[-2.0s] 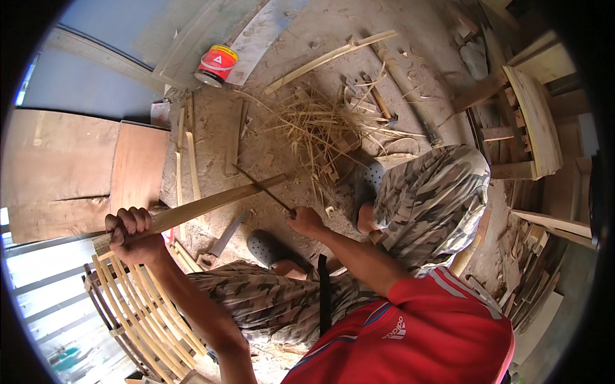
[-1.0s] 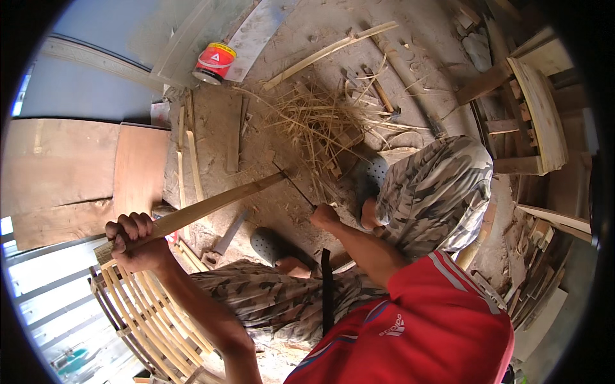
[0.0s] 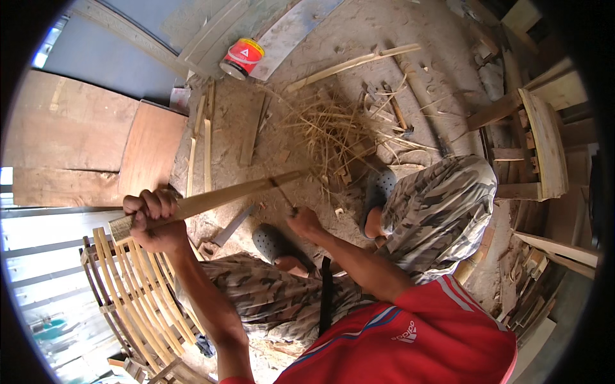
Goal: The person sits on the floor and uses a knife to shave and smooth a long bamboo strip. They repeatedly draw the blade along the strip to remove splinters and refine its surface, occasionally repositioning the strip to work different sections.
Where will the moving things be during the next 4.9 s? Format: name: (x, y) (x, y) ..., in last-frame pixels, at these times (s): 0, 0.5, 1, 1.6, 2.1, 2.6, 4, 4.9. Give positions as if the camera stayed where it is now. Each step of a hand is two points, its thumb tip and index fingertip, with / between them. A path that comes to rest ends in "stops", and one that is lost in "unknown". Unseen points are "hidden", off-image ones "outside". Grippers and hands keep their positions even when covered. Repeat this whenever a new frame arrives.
long bamboo strip: (213, 200) (223, 195) (230, 191) (218, 191) (214, 194) (212, 194) stops
long dark knife: (284, 196) (279, 190) (284, 186) (281, 185) (278, 190) (273, 187) (289, 189) (278, 187)
left hand: (138, 214)/(143, 217) (147, 218)/(151, 219) (147, 221)/(148, 223) (129, 211)/(134, 216) (128, 209)/(133, 214) (128, 208)/(134, 213) (122, 206)/(130, 193) (120, 213)/(129, 204)
right hand: (284, 217)/(291, 220) (284, 216)/(290, 217) (293, 212)/(299, 215) (292, 214)/(302, 216) (291, 215)/(300, 218) (292, 212)/(298, 214) (299, 218)/(305, 220) (295, 216)/(301, 220)

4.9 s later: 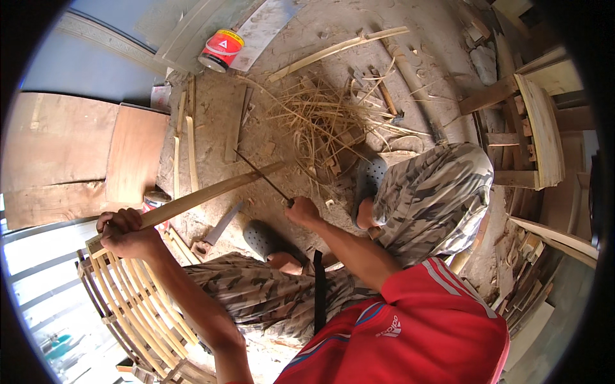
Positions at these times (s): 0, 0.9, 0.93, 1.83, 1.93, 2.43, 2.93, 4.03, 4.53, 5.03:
long bamboo strip: (192, 200) (191, 205) (191, 205) (191, 196) (194, 197) (193, 196) (192, 193) (177, 224) (180, 220) (180, 219)
long dark knife: (267, 180) (248, 187) (252, 187) (295, 188) (292, 181) (287, 184) (284, 169) (247, 197) (217, 203) (240, 198)
left hand: (106, 228)/(113, 218) (107, 232)/(114, 225) (107, 231)/(114, 223) (109, 223)/(111, 214) (104, 223)/(111, 211) (106, 219)/(113, 207) (88, 237)/(104, 195) (112, 296)/(129, 248) stops
right hand: (286, 210)/(292, 213) (275, 211)/(284, 210) (281, 210)/(289, 210) (295, 210)/(302, 211) (299, 210)/(306, 212) (299, 214)/(308, 212) (292, 202)/(301, 203) (277, 231)/(286, 230) (264, 236)/(270, 230) (279, 229)/(283, 222)

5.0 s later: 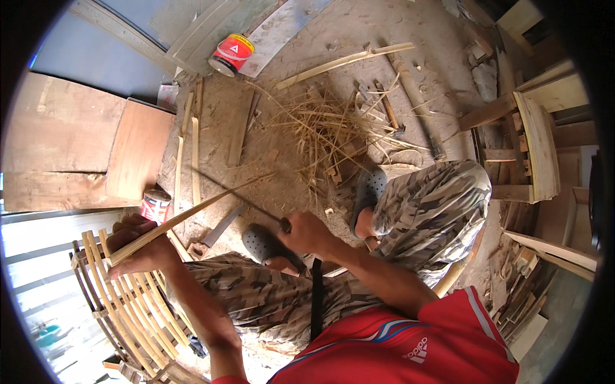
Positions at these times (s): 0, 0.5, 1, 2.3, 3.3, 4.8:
long dark knife: (243, 200) (244, 198) (235, 197) (262, 191) (268, 191) (309, 194)
left hand: (113, 287)/(133, 237) (104, 287)/(126, 243) (102, 286)/(125, 246) (88, 241)/(114, 239) (86, 226)/(107, 224) (90, 231)/(111, 232)
right hand: (280, 233)/(284, 226) (276, 223)/(285, 221) (273, 222)/(280, 219) (278, 223)/(285, 221) (286, 216)/(294, 220) (312, 219)/(322, 226)

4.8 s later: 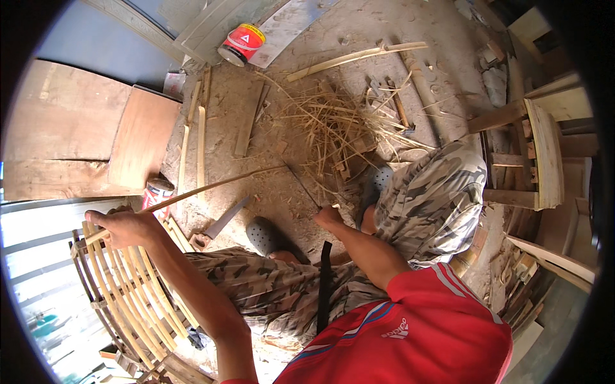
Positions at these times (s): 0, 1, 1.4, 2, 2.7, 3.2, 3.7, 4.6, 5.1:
long bamboo strip: (186, 195) (189, 196) (192, 197) (198, 199) (202, 195) (199, 197) (203, 206) (210, 195) (207, 195)
long dark knife: (306, 190) (275, 177) (258, 179) (253, 180) (289, 178) (311, 182) (212, 201) (246, 179) (256, 178)
left hand: (87, 213)/(108, 215) (91, 247)/(123, 218) (96, 257)/(122, 229) (99, 268)/(124, 238) (101, 256)/(126, 225) (100, 249)/(115, 205) (107, 261)/(132, 222) (103, 232)/(124, 204) (104, 229)/(121, 206)
right hand: (308, 215)/(317, 222) (288, 208)/(295, 207) (281, 207)/(288, 206) (280, 206)/(286, 207) (308, 209)/(317, 209) (319, 212)/(325, 214) (263, 228)/(270, 223) (280, 212)/(286, 204) (286, 208)/(294, 202)

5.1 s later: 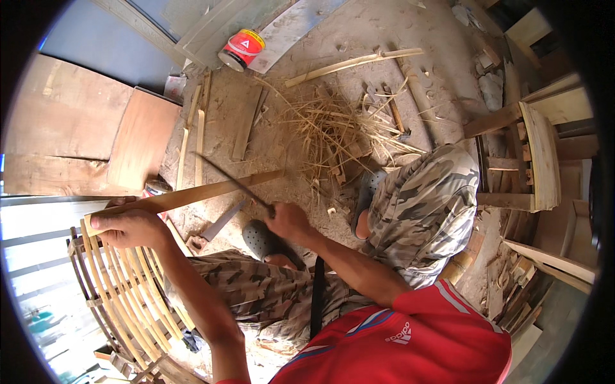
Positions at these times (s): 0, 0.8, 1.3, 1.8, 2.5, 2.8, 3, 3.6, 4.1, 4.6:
long bamboo strip: (188, 196) (193, 191) (188, 197) (192, 192) (194, 191) (194, 190) (195, 189) (176, 204) (172, 198) (168, 200)
long dark knife: (239, 185) (307, 193) (211, 195) (214, 185) (291, 190) (259, 192) (303, 197) (276, 173) (247, 192) (251, 183)
left hand: (91, 221)/(108, 202) (90, 212)/(115, 197) (92, 225)/(112, 203) (94, 211)/(110, 198) (97, 206)/(105, 196) (96, 209)/(107, 197) (94, 205)/(106, 195) (85, 241)/(111, 214) (87, 249)/(116, 211) (87, 252)/(115, 213)
right hand: (268, 215)/(277, 210) (310, 220)/(315, 220) (255, 221)/(262, 218) (251, 216)/(258, 214) (293, 214)/(300, 218) (275, 213)/(281, 215) (301, 221)/(307, 223) (285, 206)/(293, 204) (263, 222)/(269, 219) (270, 214)/(278, 212)

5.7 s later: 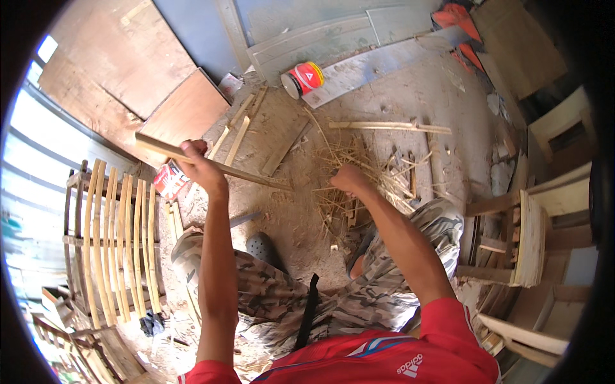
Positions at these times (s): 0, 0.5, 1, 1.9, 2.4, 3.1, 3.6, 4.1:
long bamboo strip: (213, 165) (205, 151) (297, 125) (283, 156) (268, 144) (262, 207) (256, 215) (257, 216)
long dark knife: (332, 169) (340, 96) (419, 87) (352, 55) (394, 64) (233, 209) (246, 216) (285, 208)
left hand: (185, 144)/(196, 142) (138, 181)/(155, 155) (200, 185)/(218, 160) (289, 80)/(294, 80) (208, 124)/(242, 100) (190, 236)/(207, 245) (182, 246)/(205, 256) (185, 240)/(204, 257)
right hand: (336, 179)/(344, 188) (329, 134)/(338, 146) (365, 86)/(377, 90) (302, 122)/(317, 120) (345, 110)/(356, 114) (272, 249)/(280, 247) (273, 256)/(280, 253) (292, 248)/(299, 247)

